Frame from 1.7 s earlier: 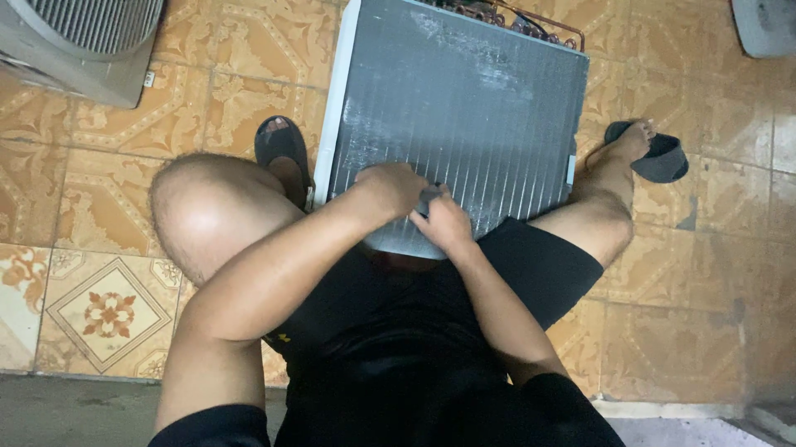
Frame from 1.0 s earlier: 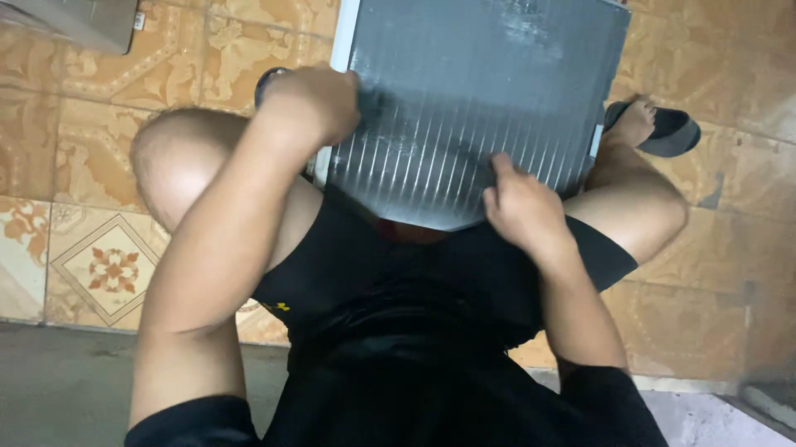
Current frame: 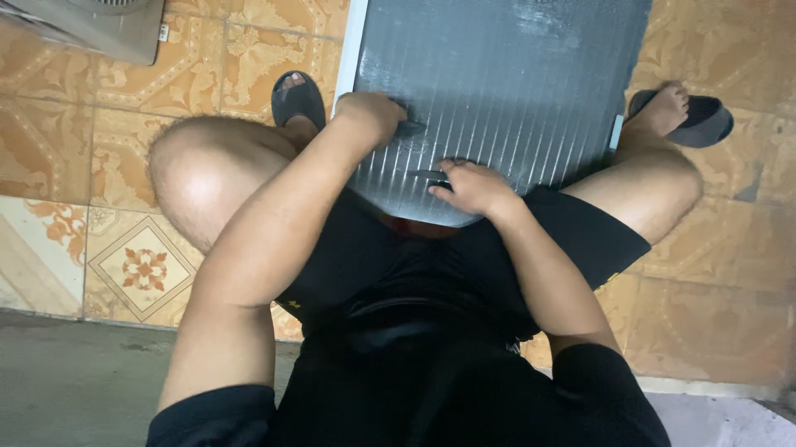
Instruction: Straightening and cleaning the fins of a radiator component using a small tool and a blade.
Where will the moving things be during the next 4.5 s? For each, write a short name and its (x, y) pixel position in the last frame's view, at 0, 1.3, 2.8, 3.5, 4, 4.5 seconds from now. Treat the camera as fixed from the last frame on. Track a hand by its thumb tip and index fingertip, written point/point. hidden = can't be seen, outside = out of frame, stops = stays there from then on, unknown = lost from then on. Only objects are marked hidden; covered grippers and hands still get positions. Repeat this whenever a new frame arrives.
dark gray metal blade: (408, 127) (418, 133) (422, 147) (410, 131) stops
left hand: (376, 128)/(398, 123) (384, 128)/(397, 132) (399, 134)/(408, 145) (377, 136)/(396, 131) stops
right hand: (435, 189)/(443, 169) (430, 175)/(442, 161) (435, 191)/(443, 164) (441, 183)/(448, 157) stops

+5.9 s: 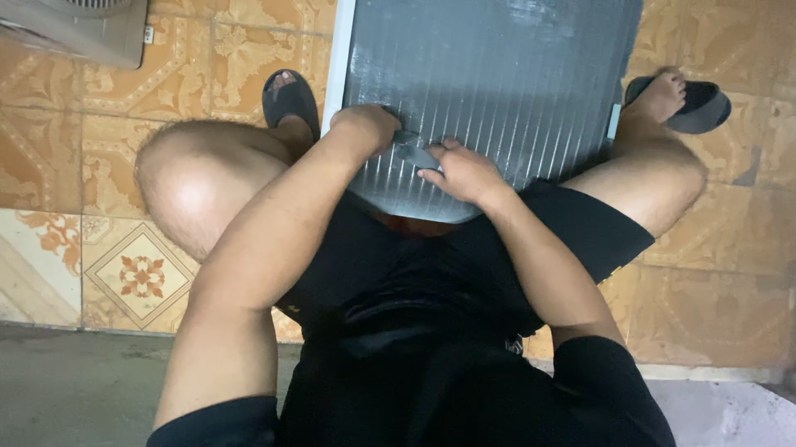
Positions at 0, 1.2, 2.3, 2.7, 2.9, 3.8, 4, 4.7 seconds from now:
dark gray metal blade: (404, 137) hidden (401, 114) (405, 136) (405, 128) (389, 134) stops
light gray metal strip tool: (424, 159) (437, 144) (458, 151) stops
left hand: (372, 145)/(383, 141) (359, 121)/(358, 124) (348, 131)/(382, 105) (364, 146)/(397, 121) (357, 141)/(388, 114) (338, 147)/(380, 123) (338, 150)/(380, 128) (339, 145)/(375, 118)
right hand: (424, 171)/(430, 152) (438, 158)/(447, 136) (716, 164)/(705, 170) (722, 164)/(712, 168) (709, 160)/(698, 162) (677, 165)/(665, 176) (682, 157)/(672, 157) (673, 166)/(664, 171)

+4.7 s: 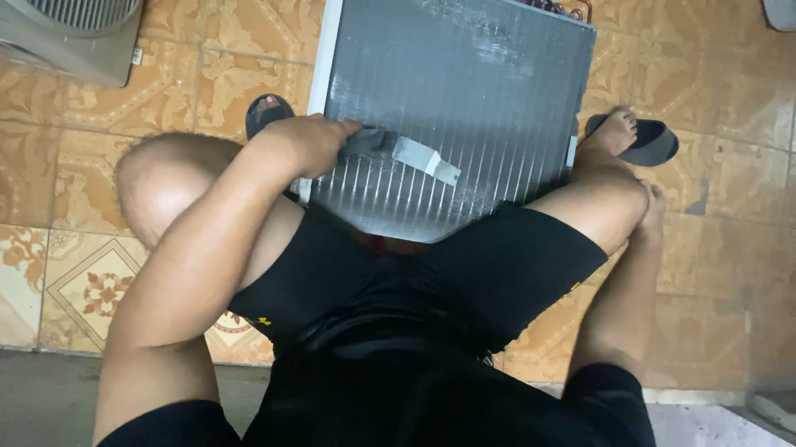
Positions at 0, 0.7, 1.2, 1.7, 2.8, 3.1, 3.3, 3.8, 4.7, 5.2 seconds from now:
left hand: (320, 153)/(356, 131) (316, 157)/(352, 135) (321, 156)/(360, 132) (328, 158)/(359, 140) (325, 159)/(365, 135) (324, 168)/(361, 141) (324, 158)/(352, 148) (327, 162)/(361, 144) (334, 160)/(357, 141) (344, 148)/(366, 131)
right hand: (640, 186)/(633, 190) (644, 184)/(635, 197) (644, 182)/(634, 188) (647, 188)/(631, 189) (642, 184)/(633, 206) (640, 183)/(634, 188) (639, 181)/(636, 186) (645, 183)/(635, 200) (513, 163)/(516, 155) (428, 181)/(432, 144)

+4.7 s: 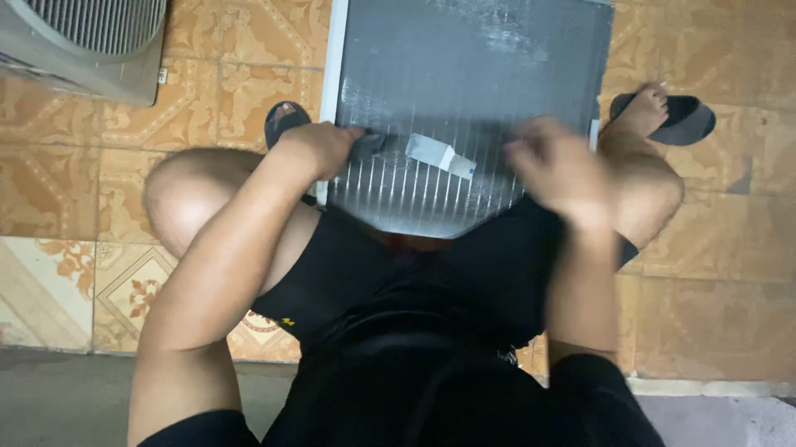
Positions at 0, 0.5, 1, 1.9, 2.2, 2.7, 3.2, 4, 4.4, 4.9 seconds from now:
light gray metal strip tool: (442, 156) (422, 151) (420, 165) (393, 179) (391, 174) (390, 167) (388, 166) stops
left hand: (337, 157)/(359, 136) (347, 145)/(368, 126) (342, 150)/(362, 135) (346, 143)/(359, 136) (344, 149)/(356, 143) (341, 153)/(357, 144) (343, 147)/(361, 142) (340, 159)/(358, 142) (341, 150)/(359, 141) (342, 152)/(360, 141)
right hand: (516, 151)/(521, 142) (435, 173)/(437, 135) (432, 185)/(445, 174) (405, 194)/(412, 177) (402, 191)/(409, 170) (402, 184)/(410, 164) (399, 183)/(405, 167) (392, 180)/(403, 167) stops

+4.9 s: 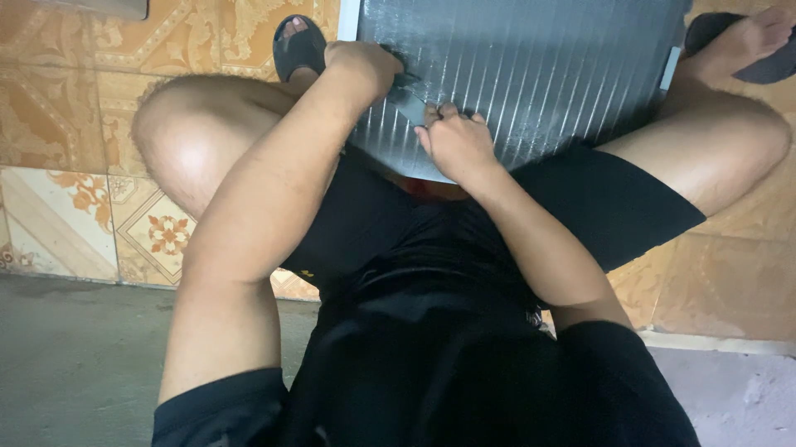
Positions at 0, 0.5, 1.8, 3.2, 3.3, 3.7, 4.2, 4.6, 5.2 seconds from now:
left hand: (367, 91)/(388, 77) (372, 83)/(389, 77) (373, 78)/(390, 74) (375, 82)/(382, 83) (376, 82)/(386, 82) (370, 87)/(373, 89) (373, 83)/(372, 84) (377, 81)/(374, 85) (373, 78)/(372, 79)

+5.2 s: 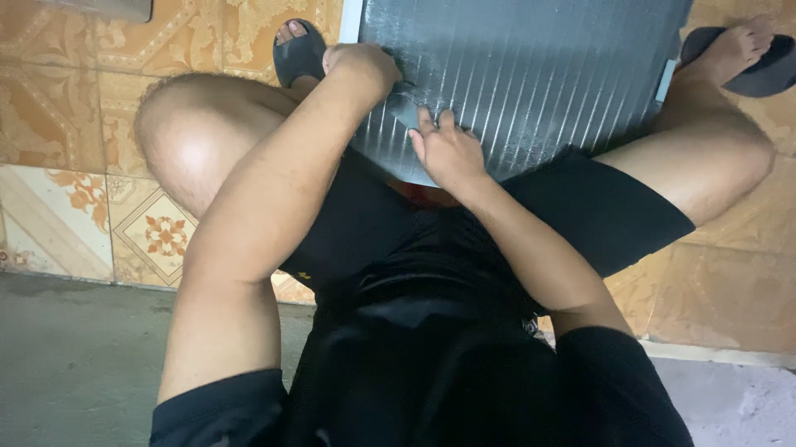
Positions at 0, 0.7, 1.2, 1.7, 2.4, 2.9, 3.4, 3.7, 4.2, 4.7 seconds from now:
dark gray metal blade: (403, 87) hidden hidden (413, 84) (417, 93) (428, 95) (420, 90) stops
light gray metal strip tool: (409, 117) (407, 117) (413, 119) (427, 124) (455, 131) (461, 133) (426, 127) stops
left hand: (374, 81)/(372, 82) (374, 83)/(369, 86) (376, 85)/(372, 86) (383, 81)/(386, 82) (382, 95)/(405, 90) (394, 92)/(416, 94) (384, 85)/(404, 87) (386, 99)/(406, 83) (379, 99)/(403, 86) (373, 100)/(399, 93)
right hand: (414, 133)/(425, 108) (409, 130)/(424, 104) (408, 134)/(428, 96) (423, 139)/(448, 119) (460, 149)/(462, 127) (467, 153)/(474, 123) (429, 145)/(435, 109) (431, 142)/(438, 113) stops

